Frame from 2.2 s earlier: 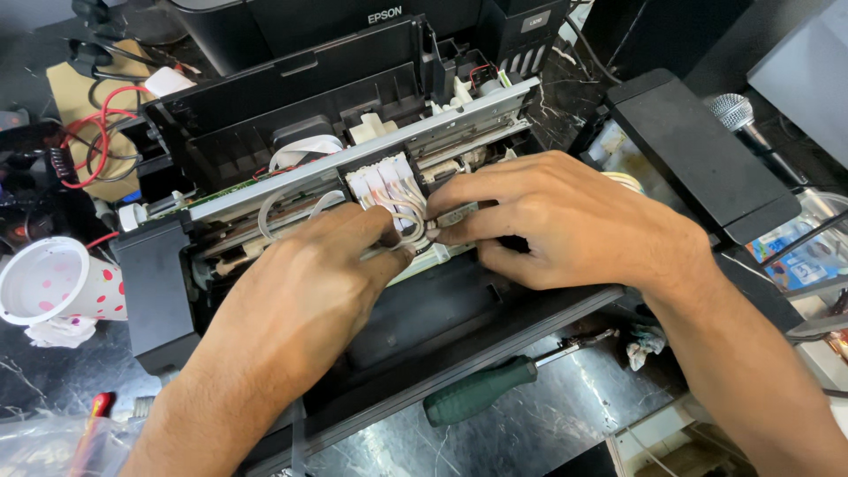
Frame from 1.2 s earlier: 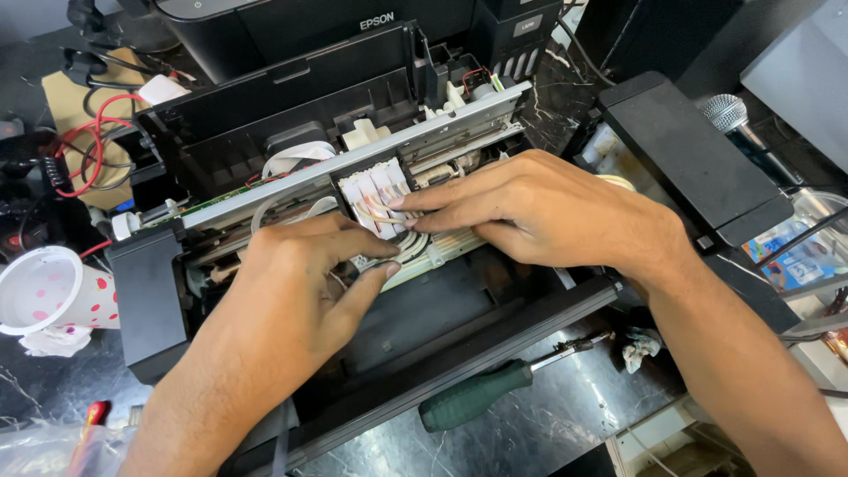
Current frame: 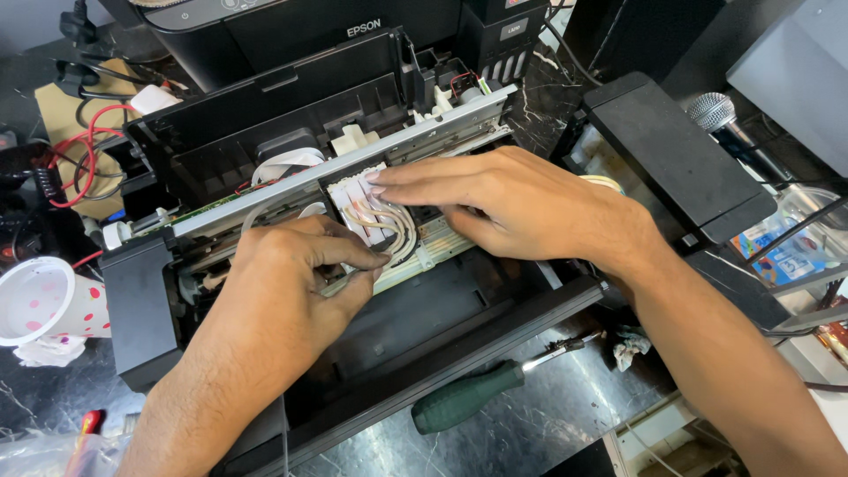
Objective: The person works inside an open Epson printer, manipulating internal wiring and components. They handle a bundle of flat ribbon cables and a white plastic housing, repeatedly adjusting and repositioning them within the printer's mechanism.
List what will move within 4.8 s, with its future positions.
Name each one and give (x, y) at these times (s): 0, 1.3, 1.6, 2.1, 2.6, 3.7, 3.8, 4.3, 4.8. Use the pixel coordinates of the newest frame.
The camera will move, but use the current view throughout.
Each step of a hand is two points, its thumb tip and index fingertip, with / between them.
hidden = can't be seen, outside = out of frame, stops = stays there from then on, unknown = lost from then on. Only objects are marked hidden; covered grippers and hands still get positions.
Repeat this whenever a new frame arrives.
cream ribbon bundle of ink tubes: (398, 249) (361, 288) (361, 288) (372, 267) (368, 264) (352, 276) (350, 262) (347, 262) (342, 283)
clear plastic strip: (285, 444) (114, 369) stops
left hand: (373, 280)/(385, 274) outside/(19, 234) (162, 408)/outside (325, 313)/(331, 299) (303, 295)/(319, 303) (302, 322)/(315, 284) (289, 298)/(303, 290) (280, 293)/(310, 257) (300, 322)/(313, 268)
right hand: (454, 202)/(379, 196) (423, 255)/(377, 240) (472, 257)/(430, 235) (420, 266)/(392, 257) (435, 264)/(405, 257) (429, 269)/(395, 245) (426, 268)/(397, 245) (423, 260)/(396, 236) (422, 270)/(389, 240)

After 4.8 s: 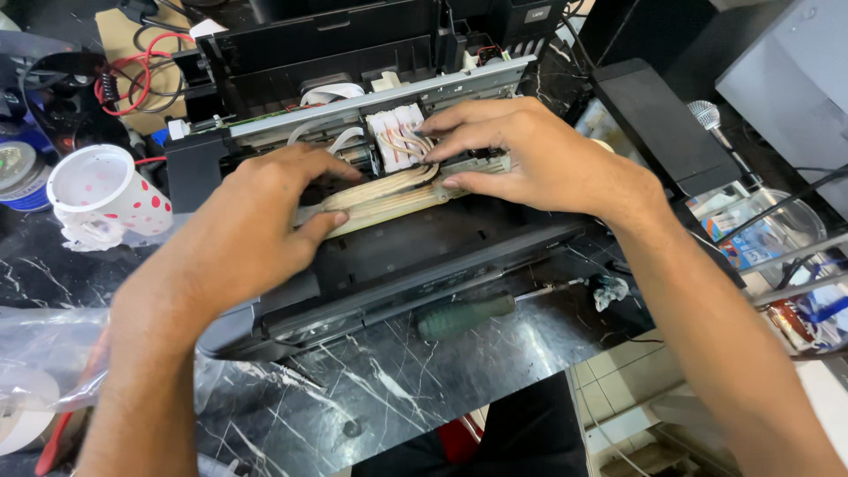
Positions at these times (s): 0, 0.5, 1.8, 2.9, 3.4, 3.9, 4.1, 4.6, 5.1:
cream ribbon bundle of ink tubes: (378, 191) (405, 183) (400, 191) stops
white plastic housing: hidden hidden hidden hidden hidden outside outside outside (412, 107)
left hand: (340, 216)/(355, 175) (385, 200)/(392, 186) (482, 400)/(491, 395) (457, 405)/(457, 376) (293, 93)/(285, 68) (304, 95)/(278, 50) (292, 86)/(273, 45) (337, 107)/outside (392, 125)/(401, 90)
right hand: (447, 186)/(423, 157) (429, 185)/(399, 124) (494, 404)/(510, 385) (477, 383)/(491, 356) unknown

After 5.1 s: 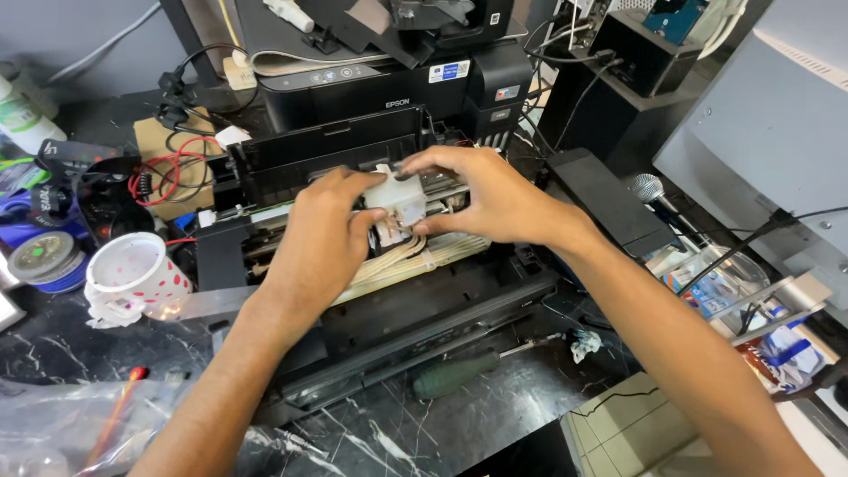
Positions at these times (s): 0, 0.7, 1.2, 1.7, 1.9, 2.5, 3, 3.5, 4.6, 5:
white plastic housing: (395, 197) (395, 199) (389, 175) (398, 204) (398, 202) (395, 203) (395, 197) (394, 195) stops
left hand: (378, 211)/(385, 183) (378, 218)/(375, 191) (364, 190)/(367, 170) (377, 216)/(380, 199) (378, 217)/(379, 197) (376, 214)/(376, 195) (380, 214)/(377, 193) (374, 225)/(371, 186) (350, 228)/(345, 183) (368, 236)/(346, 184)
right hand: (417, 233)/(401, 173) (423, 194)/(413, 179) (435, 168)/(411, 158) (454, 186)/(412, 183) (426, 196)/(407, 184) (418, 228)/(406, 188) (412, 217)/(403, 186) (413, 205)/(403, 177) (417, 205)/(415, 178) (421, 205)/(406, 165)

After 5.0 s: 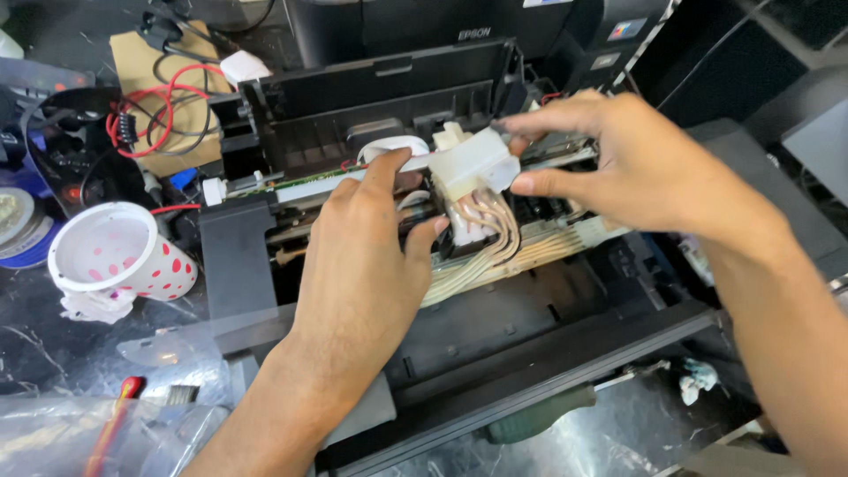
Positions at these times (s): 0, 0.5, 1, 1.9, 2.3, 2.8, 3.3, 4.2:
white plastic housing: (474, 164) (473, 162) (473, 174) (472, 179) (472, 180) (481, 182) (479, 183) (481, 192)
left hand: (435, 229)/(409, 151) (437, 227)/(419, 159) (445, 208)/(432, 167) (461, 226)/(424, 177) (453, 208)/(438, 166) (447, 204)/(445, 173) (462, 212)/(468, 178) (461, 217)/(466, 190)
right hand: (517, 192)/(495, 128) (513, 180)/(511, 133) (513, 209)/(499, 137) (507, 222)/(488, 174) (503, 222)/(489, 174) (547, 157)/(523, 142) (494, 173)/(494, 146) (497, 205)/(493, 158)

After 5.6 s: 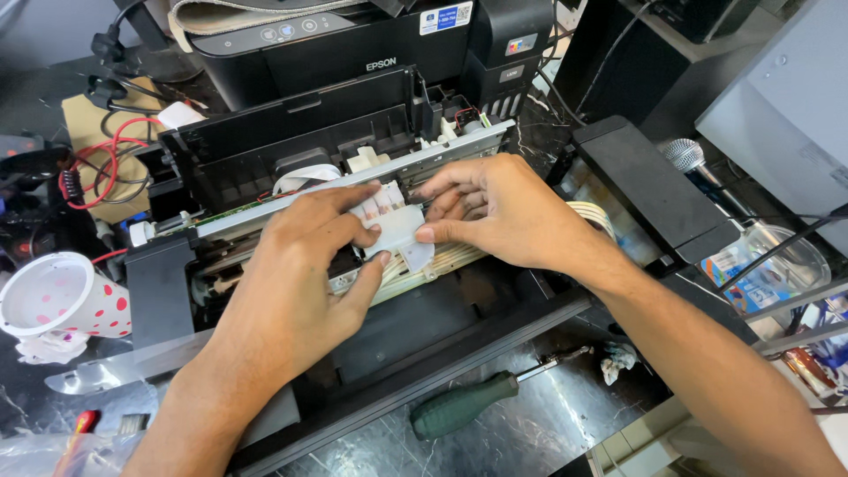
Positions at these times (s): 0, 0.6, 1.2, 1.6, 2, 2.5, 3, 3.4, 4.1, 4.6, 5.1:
cream ribbon bundle of ink tubes: (392, 273) (392, 273) (381, 277) (370, 283) (369, 284) (370, 282) (376, 281) (384, 276) (387, 276) (383, 277) (385, 271)
left hand: (383, 260)/(371, 247) (383, 263)/(371, 249) (407, 308)/(362, 185) (405, 309)/(362, 197) (404, 309)/(364, 205) (403, 309)/(380, 216) (406, 296)/(392, 230) (413, 290)/(393, 229) (402, 293)/(399, 230) (389, 289)/(387, 231) (332, 277)/(389, 230)
right hand: (418, 243)/(414, 201) (417, 239)/(410, 202) (436, 229)/(426, 185) (406, 234)/(403, 195) (404, 233)/(401, 192) (405, 239)/(400, 201) (415, 209)/(415, 183) (414, 218)/(419, 230) (404, 230)/(432, 238) stops

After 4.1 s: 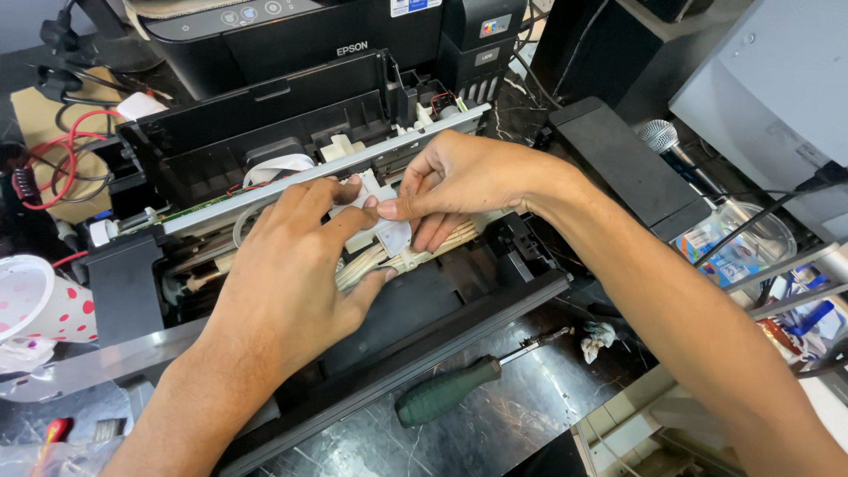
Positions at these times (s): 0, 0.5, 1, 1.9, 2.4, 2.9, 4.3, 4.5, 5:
cream ribbon bundle of ink tubes: (362, 264) (358, 265) (360, 258) (354, 259) (355, 263) (376, 261) (435, 267) stops
white plastic housing: (379, 224) (373, 226) (377, 224) (374, 226) (370, 222) (389, 225) (387, 232) (401, 224) (386, 222)
left hand: (380, 281)/(373, 217) (367, 277)/(362, 218) (307, 268)/(363, 218) (305, 260)/(352, 211) (361, 284)/(339, 136) (374, 233)/(370, 211) (388, 239)/(395, 218) (405, 232)/(386, 215) (401, 229)/(383, 203)
right hand: (378, 216)/(407, 223) (376, 219)/(409, 227) (380, 220)/(407, 224) (381, 221)/(412, 214) (376, 220)/(413, 204) (387, 191)/(416, 198) (512, 215)/(507, 202) (581, 224)/(577, 209) (625, 309)/(615, 288)

